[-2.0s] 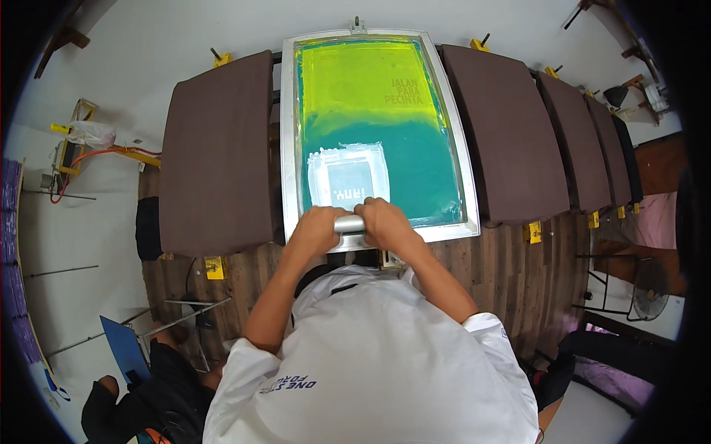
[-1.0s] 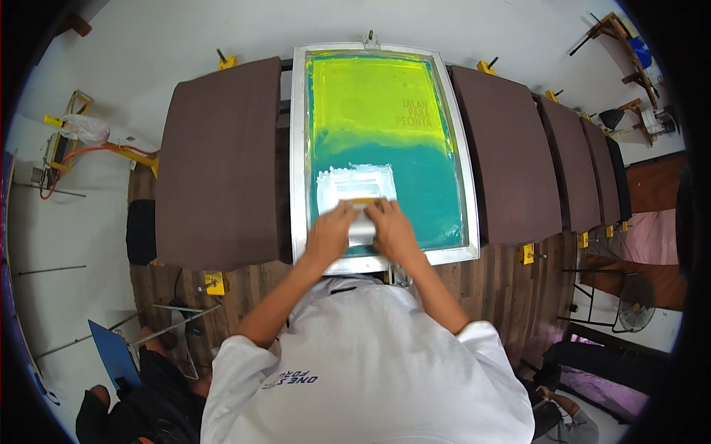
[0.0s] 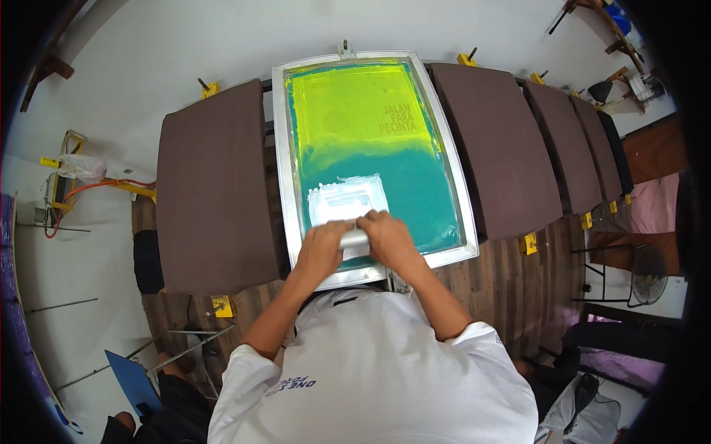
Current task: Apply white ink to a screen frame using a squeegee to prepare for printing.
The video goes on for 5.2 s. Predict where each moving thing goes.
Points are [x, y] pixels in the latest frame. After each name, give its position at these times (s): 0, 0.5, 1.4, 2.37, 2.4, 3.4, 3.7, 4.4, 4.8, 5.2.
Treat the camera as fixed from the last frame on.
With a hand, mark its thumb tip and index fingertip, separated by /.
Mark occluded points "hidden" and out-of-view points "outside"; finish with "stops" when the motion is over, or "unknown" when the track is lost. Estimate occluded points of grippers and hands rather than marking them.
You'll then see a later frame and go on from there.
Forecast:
metal-handled squeegee: [353, 235] [360, 264] [349, 209] [364, 256] [366, 261] [350, 221] [355, 266] [358, 268] [351, 229] [346, 237]
left hand: [337, 244]/[352, 223] [343, 272]/[354, 255] [330, 218]/[343, 197] [344, 264]/[357, 246] [345, 273]/[358, 253] [333, 231]/[343, 210] [339, 279]/[350, 261] [338, 279]/[349, 260] [333, 245]/[344, 224] [328, 246]/[342, 225]
right hand: [375, 241]/[363, 227] [381, 270]/[367, 254] [370, 213]/[355, 200] [385, 263]/[370, 244] [386, 271]/[371, 252] [370, 224]/[358, 209] [375, 270]/[363, 255] [375, 273]/[362, 257] [369, 240]/[356, 224] [366, 244]/[353, 227]

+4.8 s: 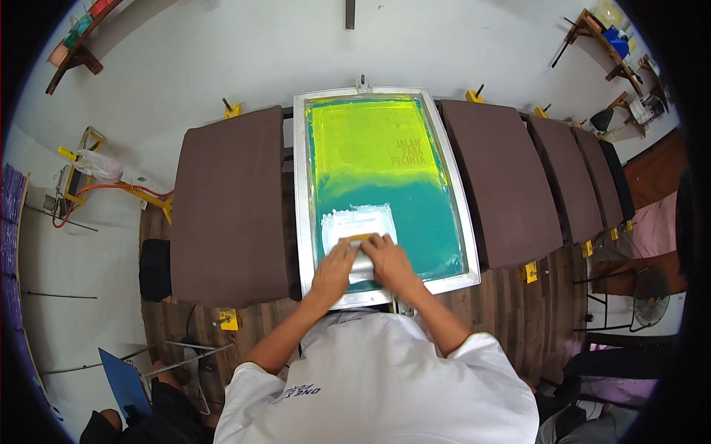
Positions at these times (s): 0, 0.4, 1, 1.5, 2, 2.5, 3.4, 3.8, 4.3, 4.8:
metal-handled squeegee: [360, 253] [355, 259] [358, 251] [358, 252] [360, 261] [360, 264] [363, 273] [365, 280] [358, 234] [371, 279]
left hand: [341, 267]/[353, 248] [337, 267]/[351, 247] [337, 269]/[352, 247] [339, 273]/[352, 247] [339, 282]/[355, 254] [339, 284]/[355, 258] [342, 293]/[357, 266] [346, 298]/[359, 275] [342, 241]/[354, 222] [351, 288]/[364, 271]
right hand: [376, 264]/[365, 248] [373, 267]/[362, 251] [373, 264]/[361, 244] [376, 266]/[362, 247] [378, 274]/[364, 256] [376, 276]/[364, 256] [377, 282]/[365, 268] [379, 291]/[367, 276] [373, 238]/[362, 224] [389, 285]/[372, 269]

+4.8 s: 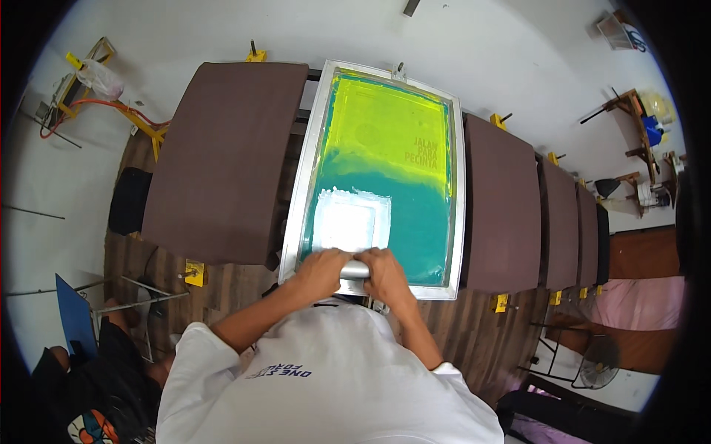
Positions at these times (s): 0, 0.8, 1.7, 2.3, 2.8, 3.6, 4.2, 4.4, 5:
metal-handled squeegee: [354, 268] [356, 233] [353, 221] [352, 210] [345, 269] [353, 229] [353, 229] [353, 211] [347, 261]
left hand: [332, 272]/[349, 258] [336, 236]/[355, 220] [334, 221]/[349, 213] [335, 214]/[349, 204] [328, 272]/[345, 260] [336, 230]/[349, 222] [335, 230]/[348, 222] [335, 212]/[349, 204] [326, 265]/[342, 254]
right hand: [371, 279]/[358, 258] [373, 242]/[362, 225] [364, 229]/[362, 217] [364, 220]/[359, 208] [361, 276]/[356, 258] [369, 239]/[360, 222] [369, 236]/[360, 220] [368, 218]/[361, 205] [358, 276]/[354, 254]

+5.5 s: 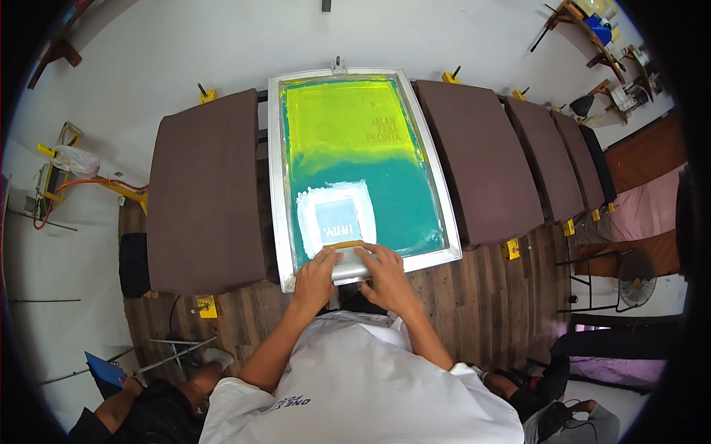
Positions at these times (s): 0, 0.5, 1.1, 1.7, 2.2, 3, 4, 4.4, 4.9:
left hand: [326, 273]/[337, 255] [354, 272]/[338, 252] stops
right hand: [365, 283]/[360, 249] [390, 285]/[386, 296] [396, 286]/[383, 293] [394, 286]/[386, 296] stops

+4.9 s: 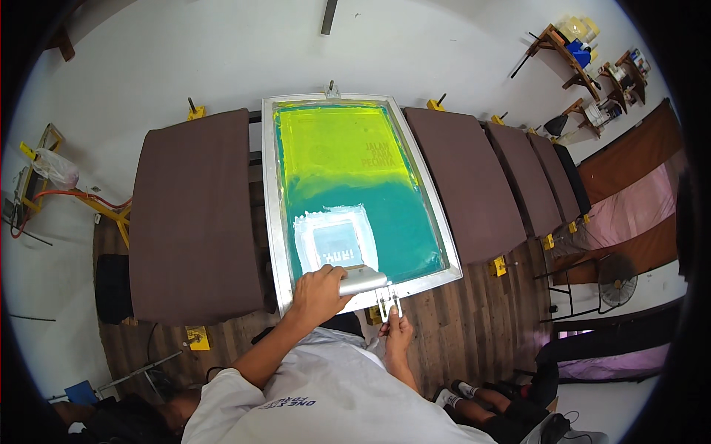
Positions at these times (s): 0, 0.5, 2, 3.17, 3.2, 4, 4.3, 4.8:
metal-handled squeegee: [353, 281] [352, 285] [347, 275] [329, 270] [330, 275] [351, 280] [341, 255] [346, 290]
left hand: [349, 294]/[341, 275] [347, 299]/[342, 280] [331, 288]/[339, 266] [313, 283]/[321, 260] [315, 293]/[323, 269] [334, 289]/[346, 270] [325, 263]/[333, 246] [328, 307]/[338, 280]
right hand: [395, 308]/[386, 321] [396, 309]/[385, 320] [367, 280]/[355, 266] [347, 276]/[335, 261] [350, 285]/[337, 268] [372, 288]/[360, 270] [362, 260]/[348, 247] [368, 297]/[352, 279]

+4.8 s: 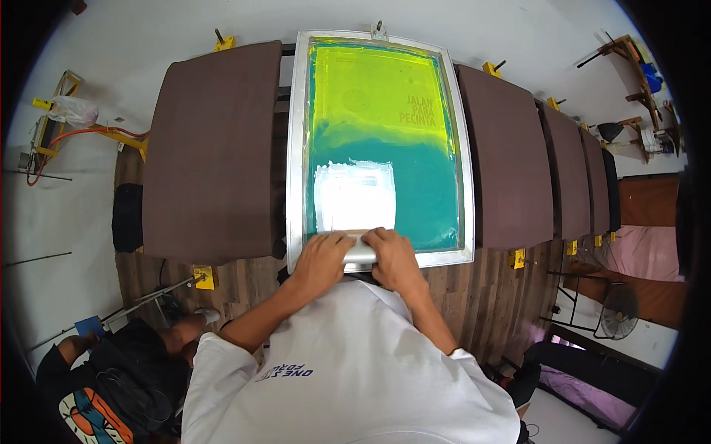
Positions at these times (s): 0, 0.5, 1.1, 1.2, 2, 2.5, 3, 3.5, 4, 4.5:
metal-handled squeegee: [358, 250] [360, 242] [355, 231] [357, 250] [357, 249] [356, 237] [355, 188] [358, 231] [360, 246] [356, 197]
left hand: [337, 263]/[352, 239] [336, 259]/[352, 238] [334, 245]/[350, 226] [334, 264]/[350, 244] [336, 264]/[351, 241] [334, 254]/[349, 231] [339, 195]/[348, 178] [338, 239]/[351, 219] [336, 262]/[352, 240] [337, 203]/[350, 186]
right hand: [379, 262]/[366, 239] [378, 263]/[368, 237] [373, 254]/[364, 226] [374, 268]/[365, 241] [377, 259]/[367, 242] [372, 258]/[365, 233] [376, 195]/[366, 179] [380, 240]/[367, 222] [376, 264]/[367, 239] [375, 208]/[365, 186]

